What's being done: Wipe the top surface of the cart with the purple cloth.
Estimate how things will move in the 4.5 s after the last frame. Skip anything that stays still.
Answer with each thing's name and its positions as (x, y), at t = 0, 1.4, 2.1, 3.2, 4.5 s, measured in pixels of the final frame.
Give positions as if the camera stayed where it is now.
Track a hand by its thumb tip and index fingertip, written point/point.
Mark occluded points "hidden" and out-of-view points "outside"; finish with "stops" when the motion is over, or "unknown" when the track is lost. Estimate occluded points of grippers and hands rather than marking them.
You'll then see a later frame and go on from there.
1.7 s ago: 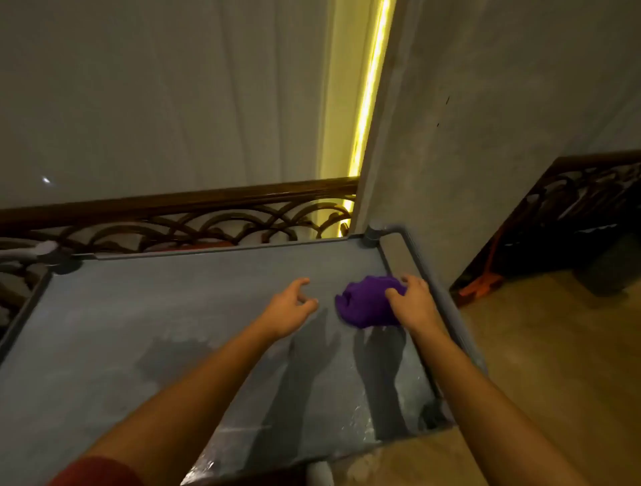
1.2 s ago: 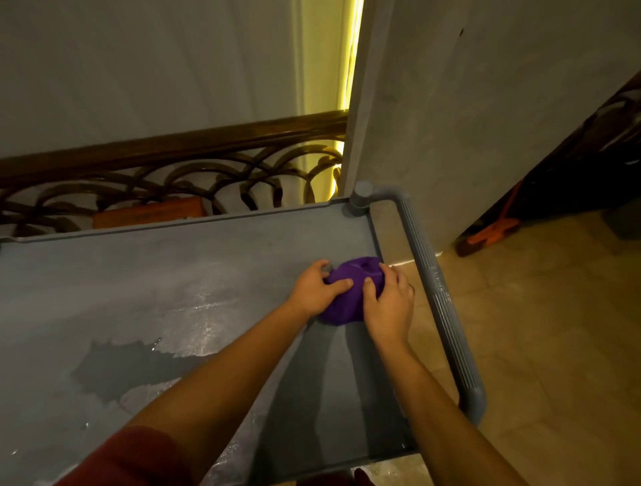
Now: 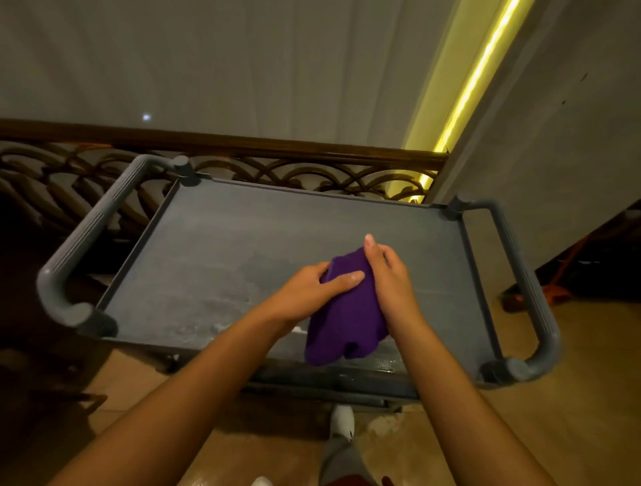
purple cloth: (347, 311) (374, 262) (318, 258) (224, 246) (156, 261)
left hand: (361, 274)/(357, 267) (217, 272)/(205, 254) (186, 322)/(163, 283) (185, 325)/(160, 284) (121, 316)/(89, 285)
right hand: (366, 237)/(359, 247) (363, 269)/(393, 253) (304, 279)/(313, 260) (233, 267)/(226, 245) (158, 258)/(162, 237)

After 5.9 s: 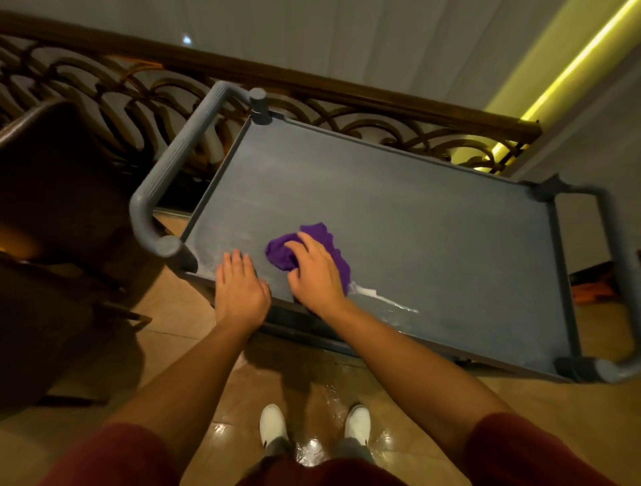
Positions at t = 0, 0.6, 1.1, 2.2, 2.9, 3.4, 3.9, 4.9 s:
purple cloth: (306, 255) (384, 273) (441, 289) (459, 259) (468, 270) (365, 253) (432, 322) (517, 455)
left hand: (260, 279)/(244, 256) (273, 271)/(256, 253) (301, 269)/(272, 253) (333, 278)/(306, 264) (308, 285)/(270, 270) (293, 284)/(261, 269) (290, 285)/(259, 272) (493, 396)/(502, 401)
right hand: (295, 273)/(291, 247) (386, 294)/(374, 279) (451, 337)/(434, 311) (464, 276)/(448, 252) (455, 292)/(456, 268) (369, 269)/(352, 254) (453, 330)/(438, 332) (525, 466)/(509, 421)

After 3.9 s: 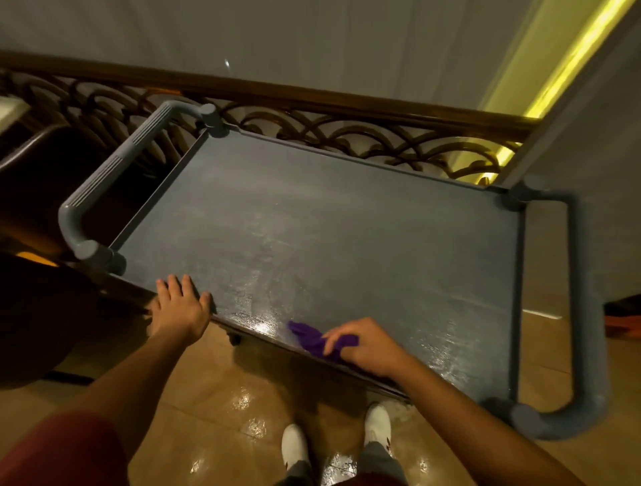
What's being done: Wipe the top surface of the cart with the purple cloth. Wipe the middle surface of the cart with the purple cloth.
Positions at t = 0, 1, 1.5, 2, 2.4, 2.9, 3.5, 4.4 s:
purple cloth: (324, 342) outside (310, 452) (238, 455) (280, 394) (317, 347) (303, 348) (298, 372)
left hand: (204, 291)/(181, 277) (305, 431)/(339, 440) (298, 460)/(310, 424) (241, 436)/(268, 404) (282, 381)/(281, 368) (317, 332)/(313, 322) (303, 328)/(306, 321) (297, 374)/(303, 353)
right hand: (348, 354)/(327, 353) outside/(280, 461) (340, 456)/(329, 437) (271, 422)/(266, 415) (299, 404)/(321, 394) (310, 351)/(351, 342) (288, 360)/(303, 328) (291, 379)/(304, 351)

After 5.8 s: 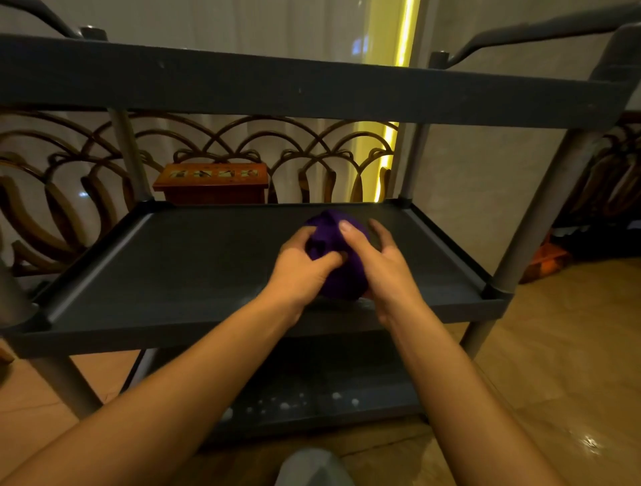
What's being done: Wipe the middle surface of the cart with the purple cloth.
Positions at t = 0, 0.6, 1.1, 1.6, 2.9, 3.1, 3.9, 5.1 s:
purple cloth: (338, 257) (388, 272) (369, 253) (285, 243) (166, 305) (249, 298) (354, 278) (162, 245)
left hand: (347, 253)/(334, 229) (175, 301)/(157, 278) (177, 292)/(161, 273) (124, 297)/(111, 276) (135, 272)/(130, 281) (136, 277)/(130, 295) (192, 289)/(186, 299) (202, 292)/(188, 276)
right hand: (345, 228)/(368, 217) (376, 270)/(396, 250) (364, 256)/(368, 252) (289, 234)/(294, 223) (176, 307)/(165, 302) (264, 300)/(255, 294) (364, 286)/(358, 275) (163, 255)/(152, 241)

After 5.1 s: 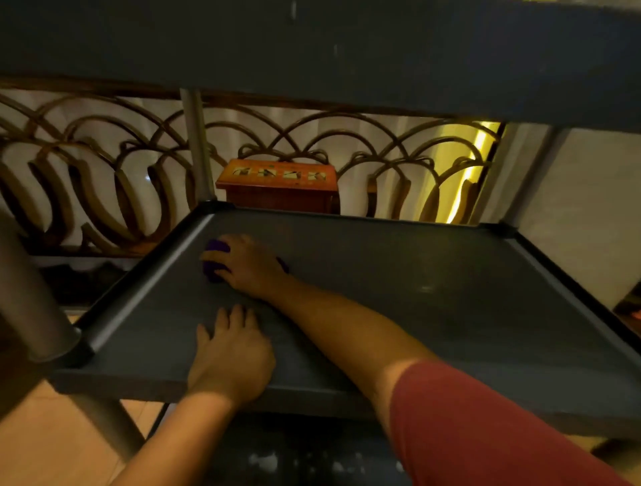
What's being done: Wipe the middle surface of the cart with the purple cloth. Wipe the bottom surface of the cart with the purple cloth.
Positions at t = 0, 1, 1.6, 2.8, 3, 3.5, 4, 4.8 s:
purple cloth: (222, 260) (523, 352) outside (406, 364) (326, 346) (214, 395) (273, 415) (293, 418)
left hand: (264, 331)/(249, 305) (300, 320)/(274, 296) outside/(288, 449) (227, 440)/(219, 407) (228, 432)/(217, 403) (195, 469)/(190, 462) outside/(187, 443) (251, 484)/(211, 445)
right hand: (223, 273)/(211, 254) (541, 361)/(540, 322) outside (397, 363)/(411, 350) (315, 356)/(319, 338) (179, 424)/(186, 388) (281, 449)/(277, 422) (298, 447)/(299, 415)

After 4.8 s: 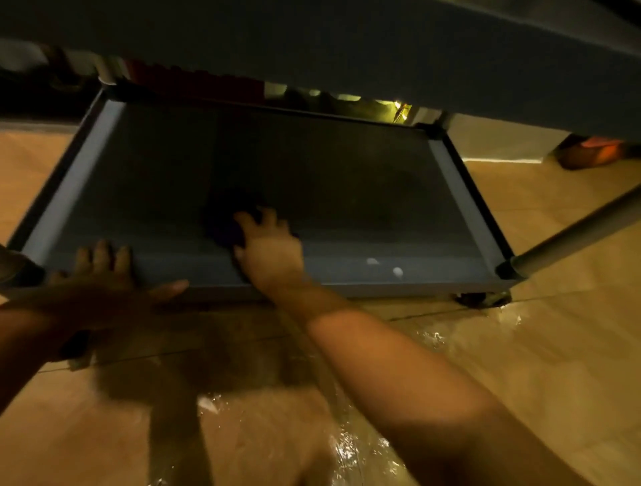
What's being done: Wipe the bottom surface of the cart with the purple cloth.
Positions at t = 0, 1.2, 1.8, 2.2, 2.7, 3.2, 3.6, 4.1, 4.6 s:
purple cloth: (233, 218) (392, 247) (446, 315) hidden hidden hidden hidden hidden hidden
left hand: (182, 287)/(122, 258) (297, 291)/(258, 250) (384, 320)/(369, 262) unknown
right hand: (242, 248)/(241, 215) (417, 251)/(414, 229) (464, 276)/(499, 266) unknown

